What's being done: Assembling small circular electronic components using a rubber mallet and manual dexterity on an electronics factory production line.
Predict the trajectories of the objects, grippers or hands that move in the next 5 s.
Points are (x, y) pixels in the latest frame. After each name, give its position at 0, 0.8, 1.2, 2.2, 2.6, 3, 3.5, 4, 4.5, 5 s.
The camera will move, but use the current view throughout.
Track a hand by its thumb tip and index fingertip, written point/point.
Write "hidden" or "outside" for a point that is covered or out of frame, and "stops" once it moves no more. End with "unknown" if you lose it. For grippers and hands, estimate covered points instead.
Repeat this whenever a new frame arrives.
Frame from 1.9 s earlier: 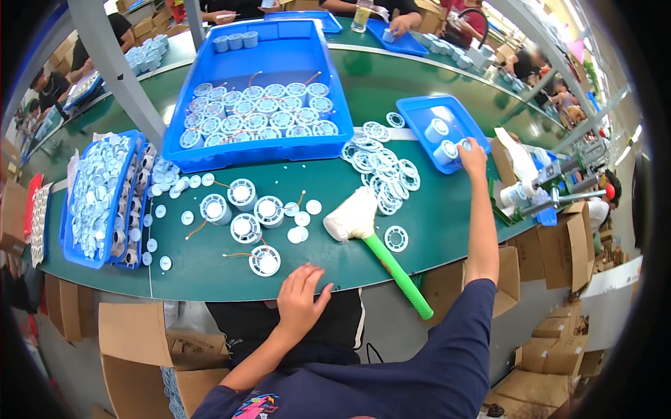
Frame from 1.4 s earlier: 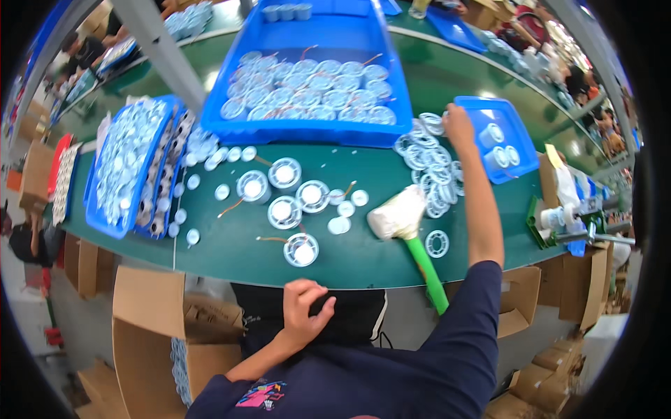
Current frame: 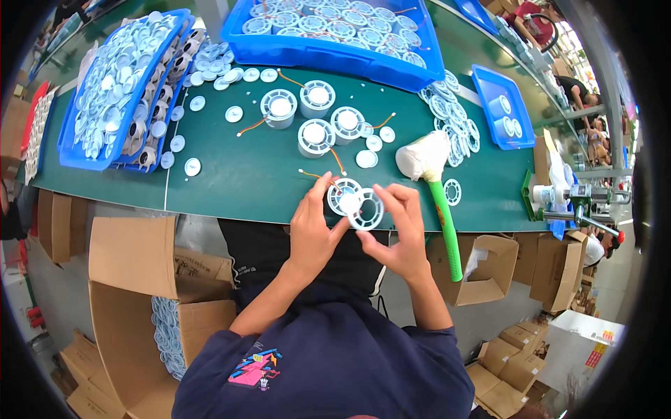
green-handled mallet with wrapped head: (437, 194) (437, 194) (437, 194) (422, 203) (391, 251) (406, 207) (418, 202) stops
pale blue cylindrical housing with wire: (345, 196) (348, 199) (349, 200) (348, 201) (347, 198) (348, 210) (350, 209) (453, 192) (518, 133) (521, 131)
pale blue slotted plastic ring: (365, 208) (348, 199) (349, 199) (348, 200) (348, 196) (352, 210) (350, 209) (456, 191) (519, 134) (522, 131)
left hand: (354, 215)/(328, 174) (350, 220)/(335, 176) (362, 216)/(338, 175) (355, 215)/(332, 174) (351, 214)/(315, 172) (356, 225)/(321, 184) (353, 228)/(335, 197) (428, 226)/(437, 184) (311, 187)/(283, 156) (319, 158)/(295, 125)
right hand: (361, 230)/(376, 186) (352, 223)/(355, 181) (352, 222)/(359, 180) (425, 215)/(426, 217) (392, 264)/(397, 229) (405, 216)/(411, 193) (409, 208)/(422, 191) (439, 195)/(464, 165) (514, 136)/(523, 124) (453, 134)/(451, 126)

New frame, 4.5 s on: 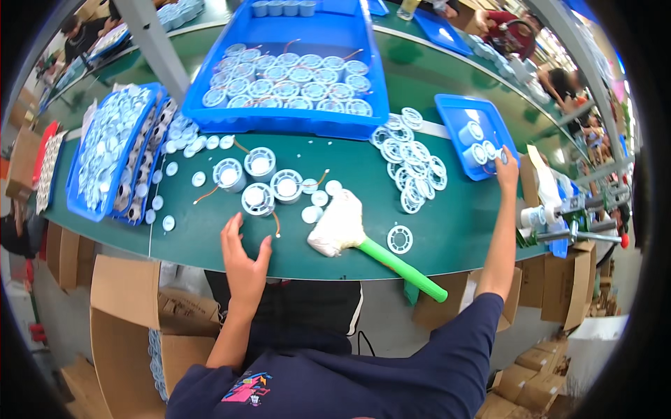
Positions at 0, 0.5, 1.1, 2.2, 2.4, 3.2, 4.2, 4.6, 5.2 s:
green-handled mallet with wrapped head: (367, 245) (367, 245) (367, 245) (367, 245) (367, 245) (367, 245) (367, 245) (364, 245) (383, 231)
pale blue cylindrical housing with wire: (258, 199) (259, 198) (247, 240) (261, 249) (260, 247) (260, 247) (260, 250) (261, 248) (265, 246)
pale blue slotted plastic ring: hidden hidden (411, 199) (269, 246) (271, 243) (271, 243) (272, 247) (273, 245) (278, 243)
left hand: (268, 241)/(240, 214) (274, 214)/(248, 187) (270, 252)/(239, 214) (286, 254)/(250, 228) (287, 253)/(252, 230) (286, 252)/(253, 230) (288, 255)/(255, 231) (292, 260)/(259, 232) (290, 261)/(266, 226)
right hand: (497, 160)/(505, 145) (409, 176)/(406, 167) (404, 201)/(414, 193) (265, 265)/(273, 231) (264, 260)/(275, 229) (264, 260)/(276, 229) (263, 261)/(278, 232) (336, 252)/(351, 227) (364, 253)/(373, 238)

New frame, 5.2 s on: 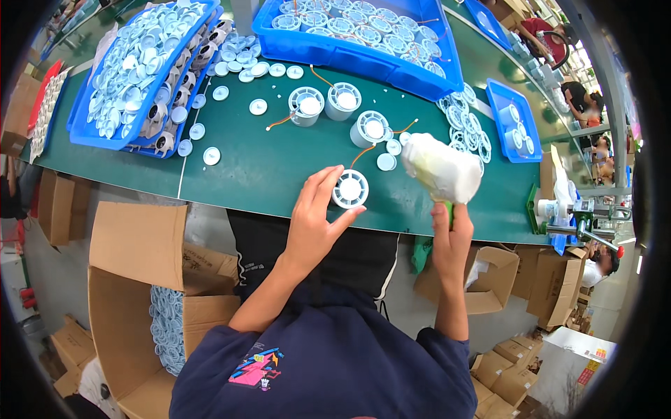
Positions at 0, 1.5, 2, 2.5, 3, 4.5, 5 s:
green-handled mallet with wrapped head: (445, 191) (380, 189) (382, 191) (437, 199) (433, 236) (437, 181) (440, 181)
pale blue cylindrical housing with wire: (349, 189) (349, 194) (352, 193) (356, 194) (363, 195) (366, 184) (529, 167)
pale blue slotted plastic ring: (350, 189) (349, 194) (352, 193) (356, 193) (363, 194) (367, 184) (531, 168)
left hand: (357, 209)/(341, 167) (354, 214)/(340, 172) (356, 214)/(342, 173) (358, 217)/(351, 175) (358, 217)/(356, 175) (373, 204)/(362, 169) (353, 168)/(335, 133)
right hand: (431, 208)/(438, 195) (363, 196)/(371, 191) (365, 196)/(373, 194) (418, 206)/(430, 190) (423, 242)/(428, 221) (423, 179)/(447, 162) (520, 159)/(537, 161)

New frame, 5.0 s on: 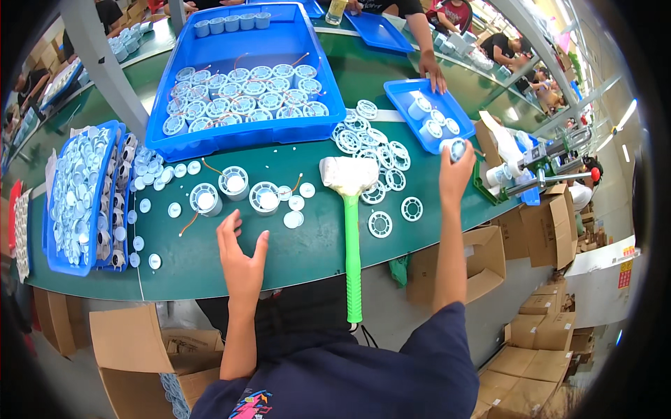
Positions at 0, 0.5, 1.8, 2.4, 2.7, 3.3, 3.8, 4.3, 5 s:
green-handled mallet with wrapped head: (351, 215) (351, 215) (351, 215) (351, 215) (351, 215) (351, 215) (358, 217) (348, 218) (324, 280)
pale blue cylindrical housing with wire: (456, 150) (440, 132) hidden hidden hidden hidden hidden hidden hidden
pale blue cylindrical housing with wire: (264, 198) (264, 198) (257, 254) (260, 257) (260, 256) (260, 257) (264, 255) stops
pale blue slotted plastic ring: (458, 150) (443, 130) hidden hidden hidden hidden hidden hidden hidden
pale blue slotted plastic ring: (380, 223) (380, 223) (268, 266) (266, 254) (266, 252) (265, 253) (268, 253) stops
left hand: (267, 235)/(240, 211) (272, 216)/(241, 188) (278, 268)/(239, 240) (277, 267)/(245, 240) (278, 265)/(246, 240) (281, 262)/(246, 239) (285, 265)/(252, 239) (285, 264)/(247, 235) (282, 267)/(231, 237)
right hand: (442, 147)/(463, 139) (433, 166)/(444, 155) (285, 282)/(274, 246) (273, 274)/(266, 238) (270, 273)/(267, 238) (270, 272)/(266, 238) (350, 227)/(366, 206) (338, 236)/(341, 220) (334, 263)/(323, 254)

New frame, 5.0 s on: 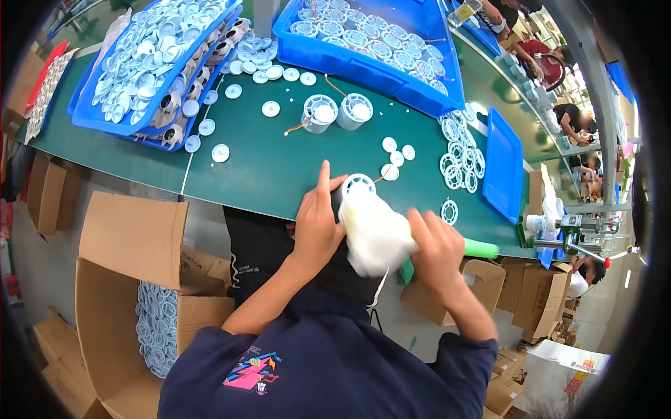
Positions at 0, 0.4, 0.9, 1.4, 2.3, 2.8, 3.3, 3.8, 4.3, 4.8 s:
green-handled mallet with wrapped head: (404, 239) (405, 168) (456, 220) (467, 240) (477, 238) stops
pale blue cylindrical housing with wire: (358, 191) (355, 191) (348, 192) (492, 193) (496, 187) stops
pale blue cylindrical housing with wire: (354, 111) (354, 111) (354, 111) (354, 111) (354, 111) (354, 111) (355, 176) (338, 194) stops
pale blue slotted plastic ring: (359, 189) (357, 191) (349, 191) (495, 195) (500, 187) stops
pale blue slotted plastic ring: hidden hidden hidden hidden (456, 178) (456, 178) (456, 178) (450, 185) (401, 208) (377, 209)
left hand: (354, 213)/(324, 162) (360, 211)/(322, 161) (350, 211)/(336, 174) (480, 204)/(494, 177) (394, 179)/(394, 157) (372, 135)/(334, 98) (357, 195)/(342, 161) (341, 214)/(325, 176) (337, 215)/(325, 176) (341, 216)/(314, 171)
right hand: (413, 228)/(412, 214) (407, 181)/(407, 161) (443, 222)/(447, 217) (468, 232)/(458, 246) (487, 349)/(463, 350) (400, 409)/(355, 410) (416, 272)/(407, 277) (440, 188)/(446, 183) (403, 222)/(401, 209) (366, 231)/(389, 197)

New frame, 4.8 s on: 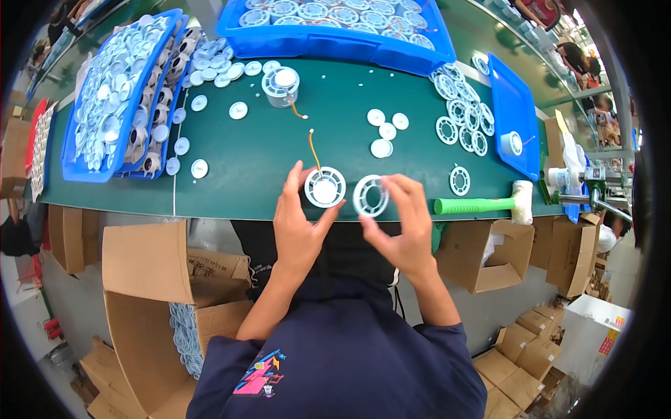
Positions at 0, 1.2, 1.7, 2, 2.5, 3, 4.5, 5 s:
green-handled mallet with wrapped head: (495, 204) (495, 204) (495, 204) (495, 204) (495, 222) (422, 165) (408, 155) (492, 223)
pale blue slotted plastic ring: (370, 196) (330, 188) (331, 189) (329, 189) (328, 191) (333, 189) (336, 185) (330, 184)
left hand: (338, 204)/(298, 163) (336, 210)/(309, 161) (336, 211)/(310, 160) (355, 222)/(305, 167) (341, 211)/(313, 174) (346, 209)/(314, 171) (341, 206)/(299, 167) (336, 208)/(303, 162)
right hand: (366, 217)/(384, 178) (340, 212)/(331, 169) (343, 213)/(331, 170) (380, 196)/(390, 153) (499, 208)/(514, 209) (415, 194)/(428, 171) (415, 179)/(420, 157) (488, 217)/(513, 216)

